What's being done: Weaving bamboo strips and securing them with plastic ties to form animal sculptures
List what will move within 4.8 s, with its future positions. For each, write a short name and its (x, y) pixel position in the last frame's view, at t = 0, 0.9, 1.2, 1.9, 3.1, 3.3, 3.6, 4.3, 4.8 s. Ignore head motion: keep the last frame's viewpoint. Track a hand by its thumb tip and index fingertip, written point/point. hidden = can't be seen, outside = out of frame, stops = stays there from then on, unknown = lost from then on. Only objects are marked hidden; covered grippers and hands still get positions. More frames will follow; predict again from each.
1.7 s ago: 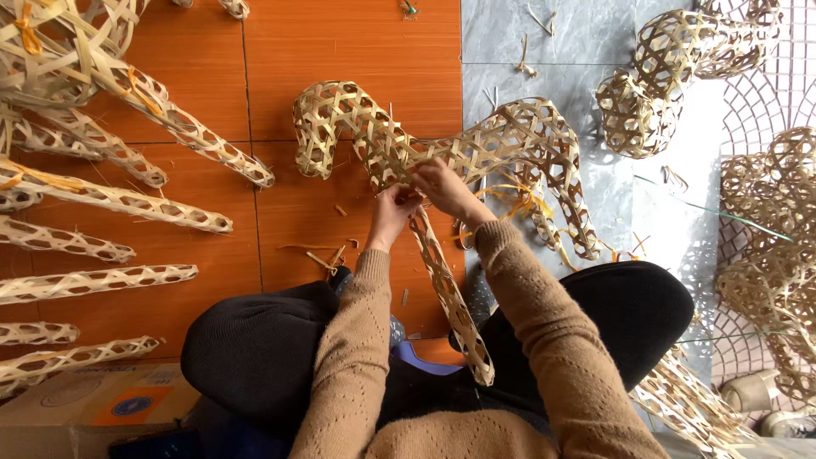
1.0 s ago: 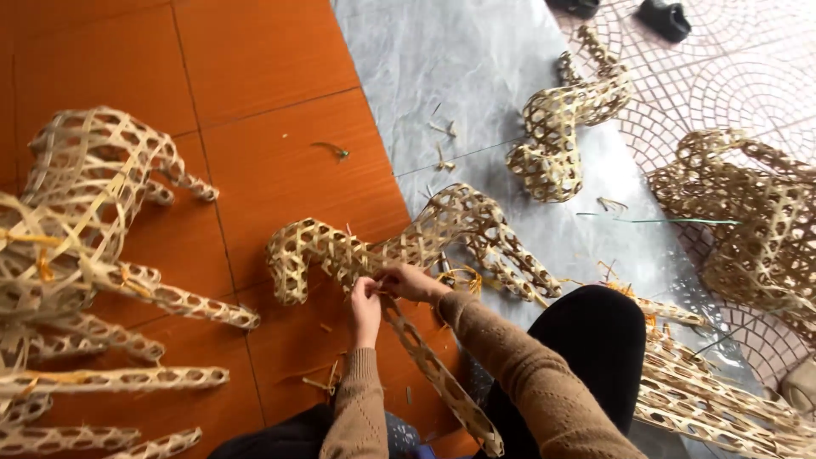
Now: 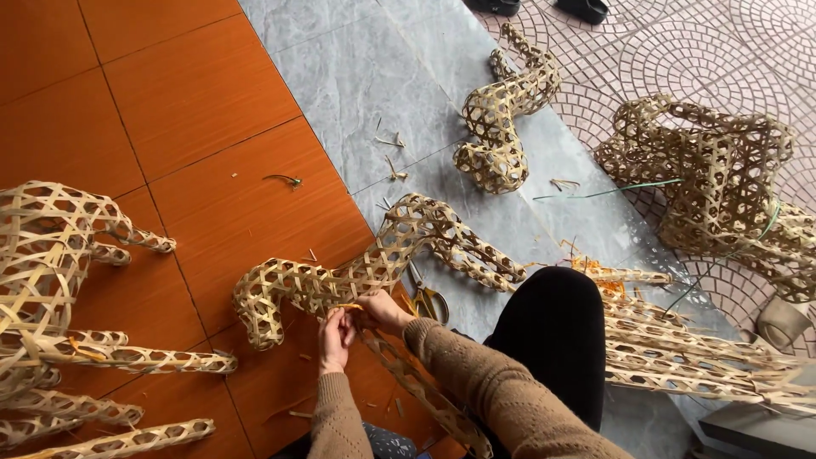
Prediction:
woven bamboo horse figure: (370, 272) (356, 276) (362, 280) (369, 277) (366, 274) (364, 269) (357, 278) (355, 285) (352, 284)
scissors with gold handles: (425, 296) (425, 296) (425, 296) (425, 296) (425, 296) (425, 296) (425, 296) (413, 318) (405, 353)
orange plastic tie strip: (347, 307) (354, 306) (375, 299) (391, 283) (413, 291) (415, 291) (362, 258) (369, 277) (367, 287)
left hand: (342, 308)/(342, 321) (361, 314)/(357, 306) (358, 317)/(356, 313) (351, 313)/(349, 310) (349, 325)/(332, 292) (347, 320)/(334, 305) (334, 324)/(330, 321) (350, 318)/(348, 317) (340, 297)/(332, 286)
right hand: (353, 304)/(358, 309) (354, 313)/(353, 320) (400, 248)/(399, 248) (353, 326)/(352, 322) (349, 317)/(347, 317) (357, 304)/(356, 296) (398, 253)/(396, 252) (411, 323)/(411, 327) (420, 369)/(412, 350)

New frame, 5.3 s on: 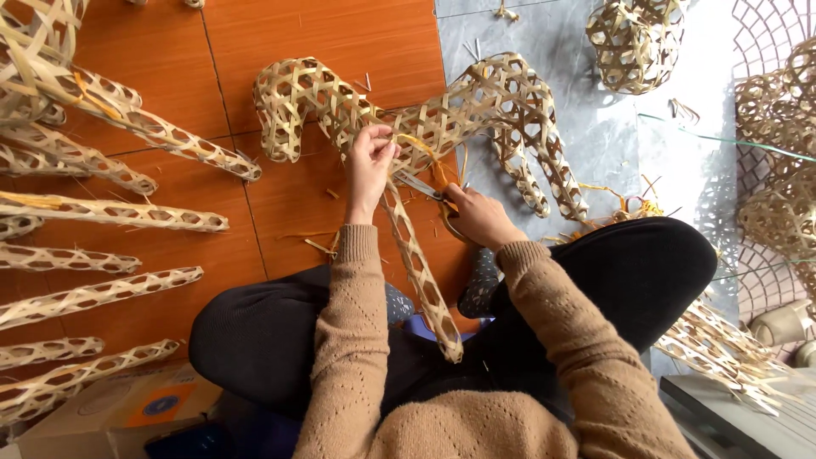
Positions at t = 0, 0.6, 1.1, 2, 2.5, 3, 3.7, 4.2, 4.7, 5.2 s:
woven bamboo horse figure: (421, 128) (422, 138) (434, 142) (434, 134) (441, 136) (439, 135) (439, 135) (439, 135) (436, 138) (453, 111)
scissors with gold handles: (440, 199) (427, 203) (434, 208) (436, 212) (496, 202) (470, 229) (490, 213) (509, 198) stops
orange plastic tie strip: (423, 145) (428, 144) (434, 151) (444, 160) (444, 151) (459, 146) (480, 140) (494, 168) (465, 147) (412, 172)
left hand: (394, 144)/(391, 129) (395, 144)/(396, 129) (407, 148)/(413, 133) (429, 160)/(434, 149) (422, 139)/(429, 129) (491, 202)/(509, 199) (468, 163)/(472, 156) (491, 183)/(492, 180) (363, 138)/(362, 133) (376, 109)/(376, 119)
right hand: (449, 217)/(448, 199) (405, 208)/(413, 198) (414, 216)/(426, 203) (411, 212)/(420, 200) (478, 223)/(506, 208) (467, 211)/(472, 214) (471, 176)/(474, 200) (501, 174)/(496, 168) (460, 166)/(452, 174) (432, 184)/(443, 203)

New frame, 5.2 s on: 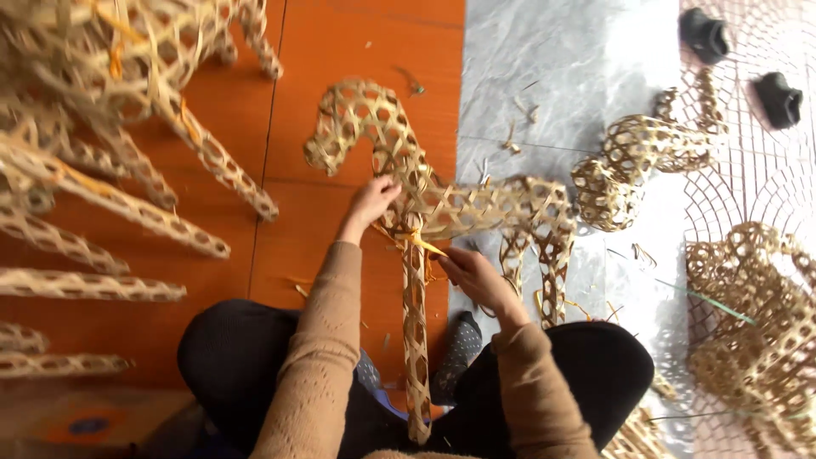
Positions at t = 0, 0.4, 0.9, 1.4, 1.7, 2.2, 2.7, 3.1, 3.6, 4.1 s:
woven bamboo horse figure: (459, 208) (523, 152) (495, 175) (484, 176) (477, 173) (472, 176) (465, 176) (470, 173) (475, 181) (466, 165)
orange plastic tie strip: (423, 244) (460, 187) (433, 197) (423, 207) (420, 204) (393, 234) (404, 252) (386, 256) (401, 278) (442, 204)
left hand: (399, 189)/(395, 197) (452, 174)/(441, 172) (447, 194)/(441, 186) (447, 195)/(441, 187) (436, 186)/(438, 192) (436, 194)/(442, 204) (429, 192)/(420, 206) (435, 202)/(424, 213) (431, 205)/(427, 217) (424, 199)/(422, 210)
right hand: (437, 257)/(443, 276) (473, 220)/(474, 186) (463, 203)/(459, 223) (451, 201)/(440, 253) (445, 209)/(434, 229) (431, 238)/(442, 189) (436, 241)/(438, 192) (437, 248)/(453, 194) (424, 252)/(437, 191) (465, 244)/(463, 224)

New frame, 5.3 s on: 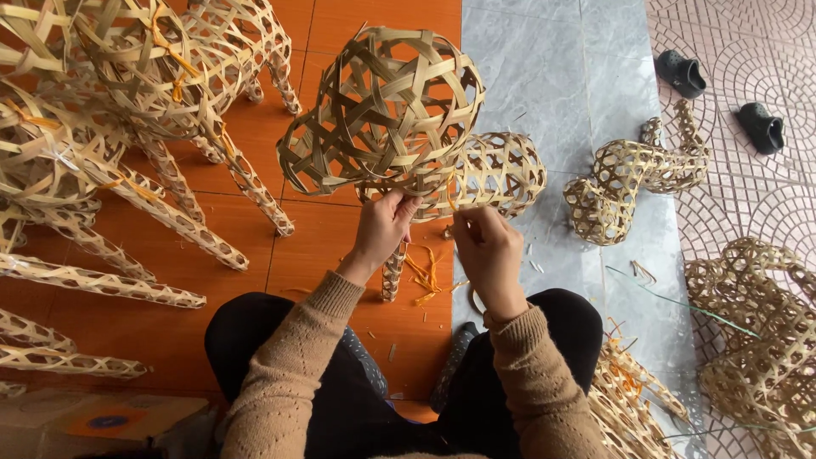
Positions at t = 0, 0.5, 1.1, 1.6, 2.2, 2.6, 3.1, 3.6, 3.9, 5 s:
woven bamboo horse figure: (456, 172) (456, 174) (461, 174) (461, 170) (459, 168) (463, 166) (462, 168) (454, 162) (452, 155) (453, 153)
orange plastic tie strip: (450, 195) (445, 197) (432, 194) (428, 190) (428, 187) (432, 191) (427, 194) (414, 195) stops
left hand: (419, 197)/(419, 202) (420, 199)/(419, 211) (427, 202)/(424, 216) (419, 202)/(419, 211) (417, 194)/(420, 200) (419, 201)/(421, 203) (420, 204)/(421, 202) (413, 202)/(416, 198) (403, 203)/(410, 205) (386, 194)/(391, 189)
right hand: (462, 217)/(461, 221) (457, 213)/(455, 214) (439, 195)/(434, 199) (435, 206)/(436, 208) (437, 197)/(425, 187) (437, 195)/(441, 192) (432, 203)/(430, 200) (423, 197)/(417, 202) (418, 194)/(410, 192) (412, 195)/(403, 191)

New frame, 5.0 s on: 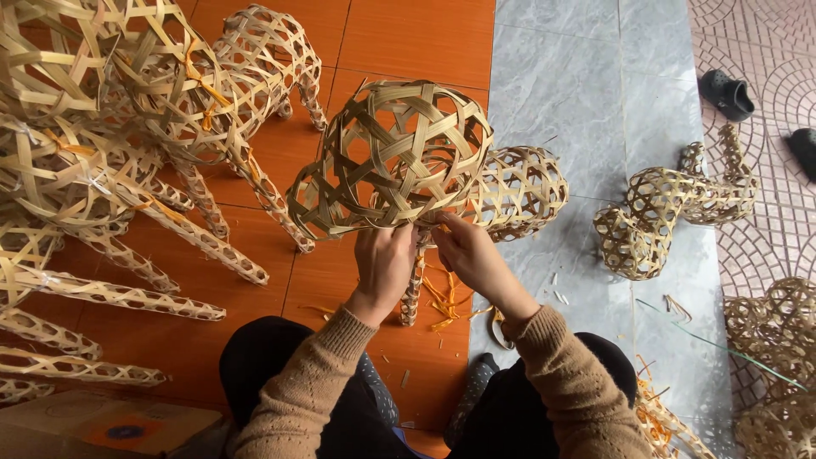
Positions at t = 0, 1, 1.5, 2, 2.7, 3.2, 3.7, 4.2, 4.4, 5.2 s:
woven bamboo horse figure: (478, 191) (476, 193) (469, 209) (470, 200) (487, 207) stops
orange plastic tie strip: (433, 227) (442, 227) (432, 230) (396, 268) (425, 266) (407, 285) (393, 281) (425, 275) (443, 248) (453, 243)
left hand: (406, 229)/(411, 223) (431, 241)/(432, 246) (434, 242)/(433, 245) (430, 241)/(424, 242) (430, 242)/(432, 239) (429, 247)/(424, 257) (437, 242)/(439, 251) (445, 243)/(444, 245) (435, 250)/(440, 251) (432, 249)/(441, 243)
right hand: (433, 234)/(424, 229) (441, 244)/(450, 207) (433, 266)/(421, 230) (435, 238)/(430, 242) (437, 240)/(433, 236) (458, 228)/(461, 237) (453, 241)/(448, 243) (465, 245)/(452, 248) (449, 254)/(452, 256) (444, 255)/(439, 250)

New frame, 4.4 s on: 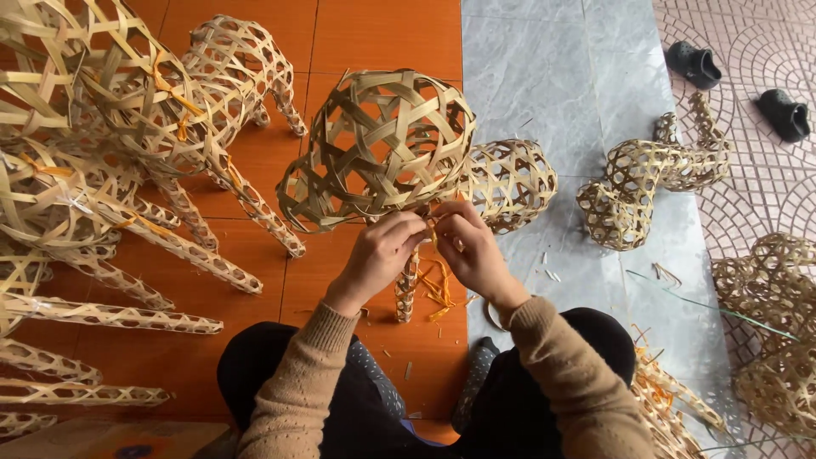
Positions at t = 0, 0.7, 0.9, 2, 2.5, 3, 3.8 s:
woven bamboo horse figure: (467, 182) (467, 181) (467, 181) (464, 180) (449, 187) (449, 171) (449, 173)
scissors with gold handles: (492, 312) (492, 312) (492, 312) (492, 312) (492, 312) (497, 293) (455, 272)
orange plastic tie strip: (431, 229) (440, 223) (442, 221) (432, 216) (418, 222) (403, 203) (400, 194)
left hand: (424, 233)/(428, 232) (420, 231)/(428, 224) (419, 228)/(426, 219) (412, 235)/(417, 236) (422, 225)/(416, 227) (407, 212)/(406, 214) (399, 210)/(399, 215)
right hand: (437, 234)/(440, 236) (432, 235)/(426, 230) (431, 235)/(424, 232) (438, 217)/(433, 218) (404, 277)/(402, 280) (493, 306)/(499, 286) (444, 287)/(439, 262)

